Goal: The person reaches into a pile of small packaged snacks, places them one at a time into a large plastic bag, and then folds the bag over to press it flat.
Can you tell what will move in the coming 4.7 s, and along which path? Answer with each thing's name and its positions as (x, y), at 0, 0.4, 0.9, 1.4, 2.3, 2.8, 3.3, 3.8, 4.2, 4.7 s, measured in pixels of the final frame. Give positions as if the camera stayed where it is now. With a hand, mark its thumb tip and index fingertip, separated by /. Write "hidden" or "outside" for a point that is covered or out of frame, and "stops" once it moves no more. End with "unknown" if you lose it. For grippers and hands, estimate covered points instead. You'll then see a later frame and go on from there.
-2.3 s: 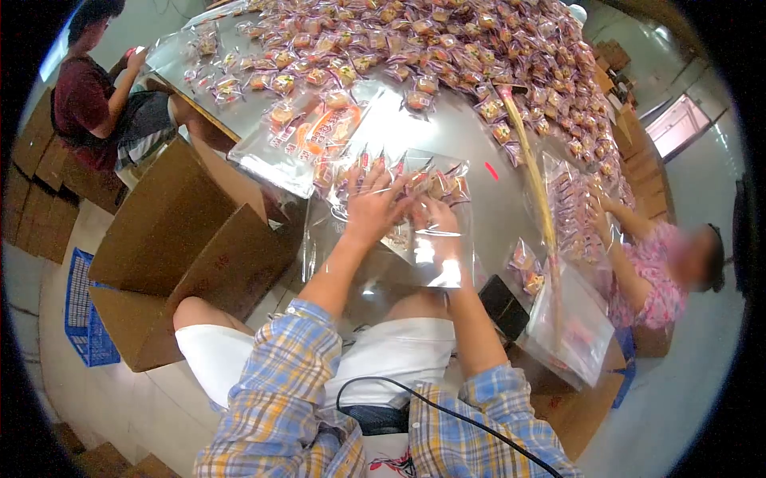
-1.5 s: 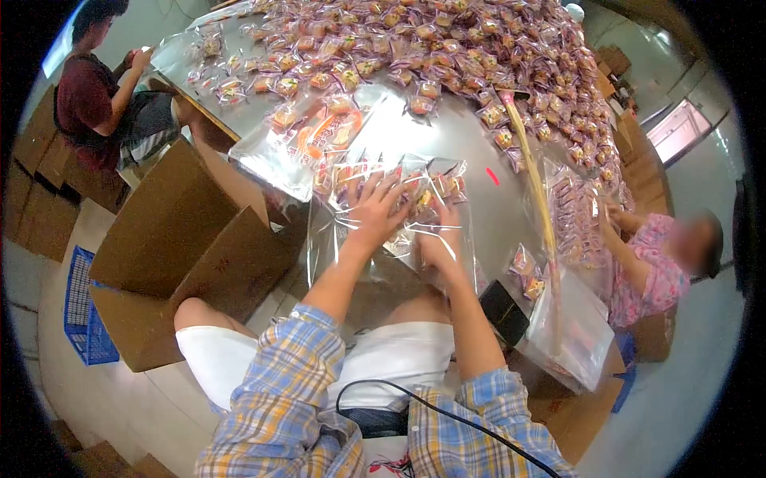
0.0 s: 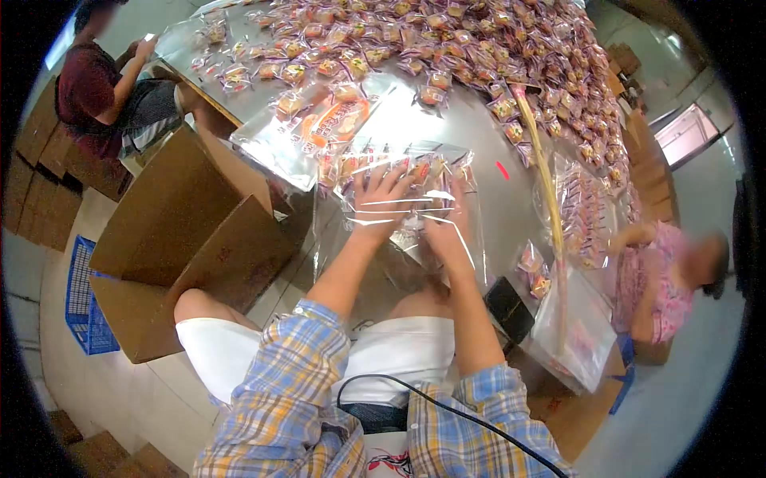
left hand: (408, 199)/(412, 177) (413, 199)/(413, 174) (413, 195)/(416, 166) (414, 193)/(413, 164) (422, 202)/(438, 175) (422, 188)/(430, 166) (428, 184)/(422, 157) (436, 179)/(438, 156) (445, 181)/(445, 166) (454, 192)/(467, 173)
right hand: (431, 203)/(450, 185) (438, 190)/(454, 179) (426, 196)/(440, 179) (425, 195)/(449, 174) (434, 202)/(446, 177) (449, 190)/(451, 187) (443, 193)/(447, 175) (444, 202)/(442, 191) (437, 208)/(436, 206) (439, 220)/(435, 210)

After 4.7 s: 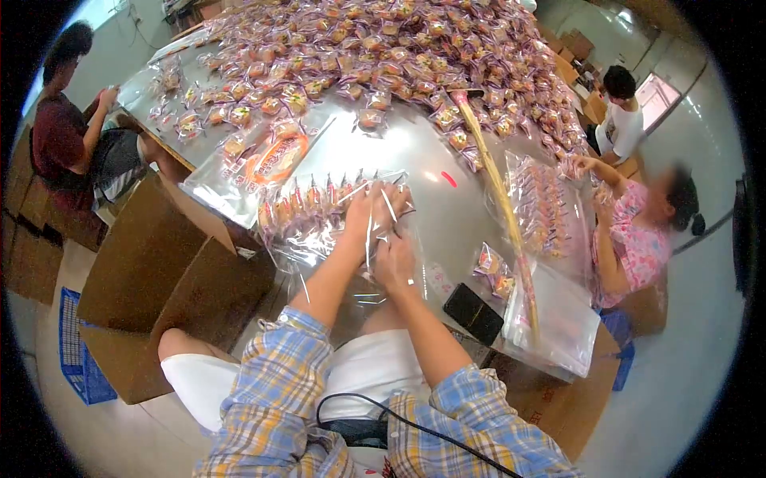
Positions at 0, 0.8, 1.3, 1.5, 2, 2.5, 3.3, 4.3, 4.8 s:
large clear plastic bag: (341, 249) (337, 251) (340, 260) (364, 269) (367, 271) (367, 263) (344, 274) (331, 282) (329, 275)
row of wrapped snacks: (335, 203) (325, 205) (305, 239) (305, 239) (365, 236) (374, 218) (347, 223) (335, 226) (337, 217)
left hand: (396, 209)/(406, 189) (390, 211)/(399, 190) (344, 338)/(320, 333) (316, 300)/(307, 283) (304, 294)/(299, 278) (294, 298)/(296, 284) (254, 297)/(258, 283) (239, 298)/(245, 284) (239, 299)/(246, 285)
right hand: (384, 239)/(382, 229) (367, 244)/(387, 224) (388, 227)/(395, 223) (412, 227)/(424, 219) (304, 243)/(309, 208) (309, 215)/(302, 190) (303, 214)/(309, 188) (324, 235)/(329, 202) (338, 216)/(343, 194)

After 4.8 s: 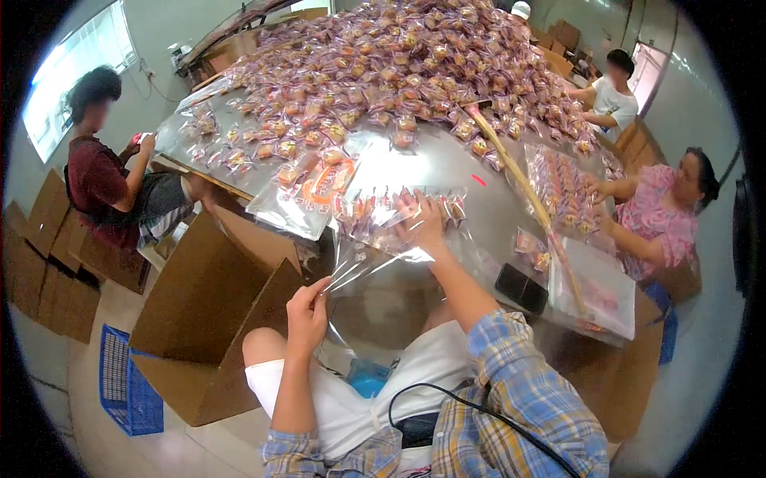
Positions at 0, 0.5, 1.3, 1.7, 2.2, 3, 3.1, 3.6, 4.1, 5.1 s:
small wrapped snack cake: (443, 265) (443, 265) (443, 265) (443, 265) (443, 265) (433, 246) (428, 239) (412, 240) (424, 242) (430, 230)
left hand: (321, 293)/(327, 280) (322, 299)/(327, 286) (322, 295)/(323, 283) (324, 295)/(326, 285) (329, 293)/(330, 283) (332, 285)/(334, 276) (333, 284)/(334, 276) (317, 284)/(317, 274) (394, 264)/(380, 249) (365, 210)/(339, 205)
right hand: (395, 219)/(397, 200) (413, 221)/(405, 207) (413, 231)/(418, 233) (404, 238)/(404, 228) (403, 235)/(410, 232) (421, 255)/(435, 233) (416, 244)/(430, 226) (406, 252)/(415, 229) stops

